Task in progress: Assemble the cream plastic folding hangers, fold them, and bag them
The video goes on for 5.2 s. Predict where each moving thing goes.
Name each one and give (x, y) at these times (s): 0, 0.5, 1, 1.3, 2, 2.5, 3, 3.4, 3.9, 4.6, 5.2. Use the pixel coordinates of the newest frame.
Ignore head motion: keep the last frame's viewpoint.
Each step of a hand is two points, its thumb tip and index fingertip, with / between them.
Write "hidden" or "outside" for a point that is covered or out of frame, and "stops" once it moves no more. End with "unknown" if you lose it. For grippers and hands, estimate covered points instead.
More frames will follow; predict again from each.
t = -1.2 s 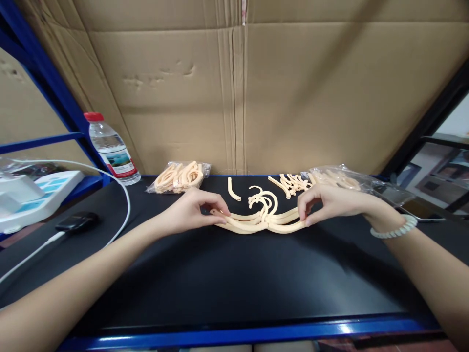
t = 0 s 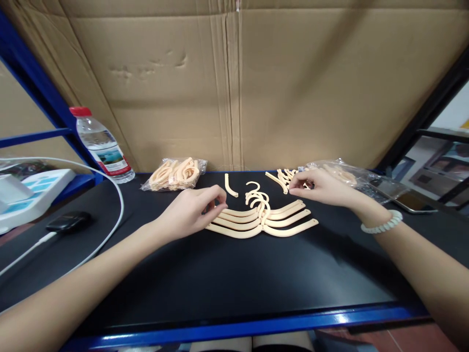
cream hanger arm: (229, 188) (229, 188) (229, 188) (229, 188) (229, 188) (229, 188) (228, 189) (229, 189) (215, 175) (209, 193) (226, 200)
cream hanger hook: (254, 185) (254, 185) (254, 185) (254, 185) (254, 185) (254, 185) (250, 183) (251, 179) (277, 184) (293, 194) (265, 185)
left hand: (224, 206)/(225, 204) (205, 198)/(223, 196) (210, 192)/(218, 188) (212, 191)/(216, 190) (212, 192)/(218, 192) (219, 192)/(226, 188) (222, 191)/(232, 185) (226, 187)/(231, 190) (229, 186)/(228, 186) (228, 203)/(212, 157) (246, 215)/(224, 149)
right hand: (291, 191)/(292, 194) (298, 167)/(303, 172) (303, 163)/(307, 169) (301, 165)/(306, 172) (294, 171)/(299, 179) (265, 181)/(264, 182) (246, 183)/(249, 177) (249, 172)/(251, 175) (271, 166)/(275, 172) (281, 172)/(285, 189) (266, 189)/(268, 199)

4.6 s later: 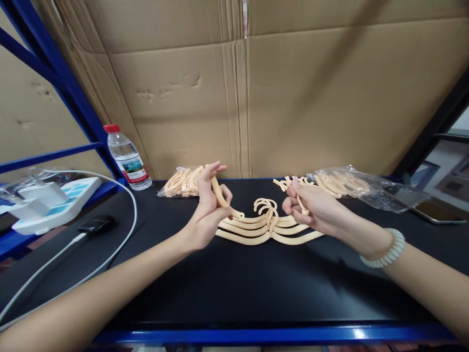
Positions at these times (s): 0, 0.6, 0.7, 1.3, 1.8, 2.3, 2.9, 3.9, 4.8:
cream hanger arm: (221, 198) (236, 205) (235, 203) (254, 182) (231, 197) (233, 202) (226, 211) (230, 220) (227, 212)
cream hanger hook: (299, 200) (271, 192) (270, 188) (272, 195) (267, 187) (281, 200) (275, 199) (268, 197) (278, 201)
left hand: (237, 209)/(223, 166) (254, 220)/(234, 159) (255, 223)/(234, 158) (256, 214)/(230, 165) (253, 208)/(249, 203) (256, 215)/(247, 208) (258, 218)/(249, 214) (262, 226)/(252, 223) (263, 226)/(251, 223)
right hand: (288, 179)/(293, 196) (274, 196)/(276, 205) (275, 194)/(274, 205) (261, 212)/(270, 217) (276, 194)/(273, 203) (274, 202)/(277, 201) (266, 216)/(266, 209) (263, 219)/(265, 221) (265, 222)/(265, 222)

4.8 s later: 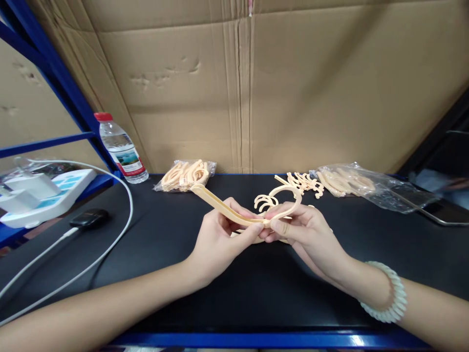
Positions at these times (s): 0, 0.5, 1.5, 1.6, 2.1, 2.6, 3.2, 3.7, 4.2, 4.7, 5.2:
cream hanger arm: (227, 211) (229, 207) (215, 202) (217, 202) (222, 208) (225, 210) (225, 213) (224, 214) (223, 215) (221, 214) (225, 212)
cream hanger hook: (289, 202) (274, 194) (252, 185) (253, 185) (260, 188) (260, 198) (267, 204) (256, 210) (259, 202) (257, 196) (255, 193)
cream hanger arm: (284, 182) (284, 182) (276, 180) (277, 179) (279, 181) (287, 185) (288, 186) (292, 189) (295, 188) (292, 191) (291, 190)
left hand: (266, 226)/(253, 222) (267, 219)/(248, 220) (253, 209)/(232, 211) (254, 210)/(238, 209) (264, 220)/(259, 211) (263, 228)/(262, 221) (264, 235)/(263, 229) (264, 234)/(262, 231) (267, 228)/(265, 221) (266, 222)/(261, 216) (265, 223)/(259, 218)
right hand: (268, 222)/(268, 222) (263, 215)/(261, 218) (290, 187)/(296, 189) (291, 183)/(295, 185) (276, 201)/(270, 205) (269, 217)/(264, 208) (270, 224)/(263, 215) (270, 224)/(265, 217) (271, 217)/(271, 210) (268, 220)/(271, 218) (268, 215)/(276, 213)

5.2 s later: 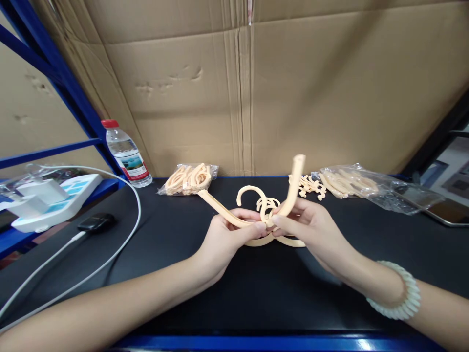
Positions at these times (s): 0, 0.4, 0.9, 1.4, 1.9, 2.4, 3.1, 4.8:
cream folding hanger: (276, 236) (276, 236) (276, 236) (276, 236) (276, 236) (277, 238) (270, 217) (268, 215)
stack of cream hangers: (268, 210) (268, 210) (268, 210) (268, 210) (268, 210) (277, 226) (270, 209) (269, 206)
cream hanger arm: (228, 215) (243, 209) (247, 233) (252, 249) (253, 251) (256, 251) (254, 225) (245, 226)
cream hanger hook: (257, 197) (291, 190) (281, 205) (277, 218) (278, 219) (278, 220) (271, 201) (270, 198)
cream hanger arm: (292, 194) (318, 206) (309, 228) (304, 248) (305, 250) (298, 239) (290, 224) (295, 223)
left hand: (267, 225)/(261, 221) (253, 213)/(242, 208) (239, 234)/(238, 232) (241, 246)/(235, 255) (241, 248)/(236, 251) (269, 260)/(266, 223) (260, 228)/(260, 207) (242, 215)/(247, 211)
right hand: (270, 218)/(279, 215) (315, 213)/(315, 204) (318, 228)/(318, 225) (320, 250)/(322, 245) (320, 250)/(321, 242) unknown

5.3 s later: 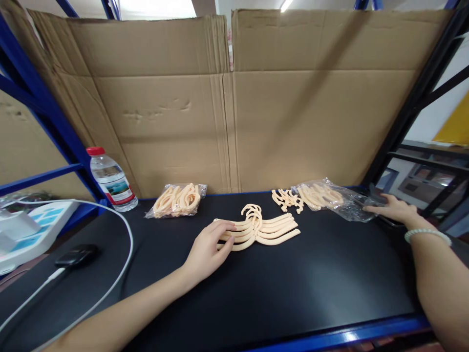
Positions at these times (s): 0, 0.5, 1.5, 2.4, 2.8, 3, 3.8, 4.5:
left hand: (232, 237)/(237, 232) (229, 233)/(235, 229) (226, 227)/(231, 223) (230, 258)/(237, 219) (233, 245)/(242, 223) (234, 242)/(242, 225) (226, 227)/(229, 220) (238, 248)/(242, 240)
right hand: (369, 201)/(381, 196) (327, 185)/(328, 177) (308, 193)/(309, 187) (291, 207)/(287, 200) (265, 257)/(264, 222) (267, 256)/(264, 222) (303, 196)/(299, 196) (294, 199)/(287, 199)

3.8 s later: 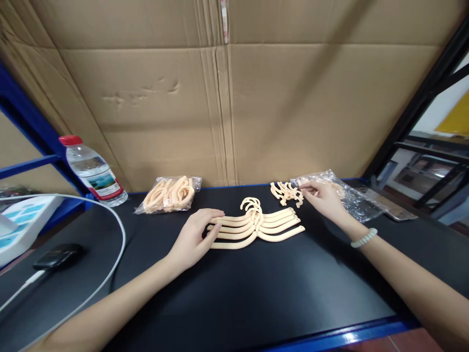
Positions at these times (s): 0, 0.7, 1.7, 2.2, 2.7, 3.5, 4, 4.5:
cream hanger arm: (232, 245) (235, 245) (237, 242) (240, 242) (235, 234) (203, 228) (178, 224) (173, 224)
cream hanger hook: (257, 212) (256, 213) (257, 213) (256, 212) (258, 199) (232, 194) (219, 208) (208, 212)
cream hanger arm: (282, 237) (282, 237) (282, 239) (282, 240) (279, 243) (262, 230) (247, 229) (246, 227)
small cream hanger end piece: hidden hidden (294, 186) (305, 184) (283, 178) (272, 187) (263, 195) (285, 204)
left hand: (220, 224)/(224, 217) (234, 246)/(237, 238) (238, 244)/(242, 240) (238, 243)/(242, 244) (232, 235)/(235, 233) (256, 236)/(255, 225) (239, 228)/(239, 225) (238, 232)/(232, 226)
right hand: (303, 190)/(298, 189) (293, 193)/(285, 192) (290, 189)/(285, 191) (305, 180)/(300, 177) (289, 199)/(283, 195) (265, 234)/(255, 228) (278, 214)/(275, 212) (277, 214)/(278, 215)

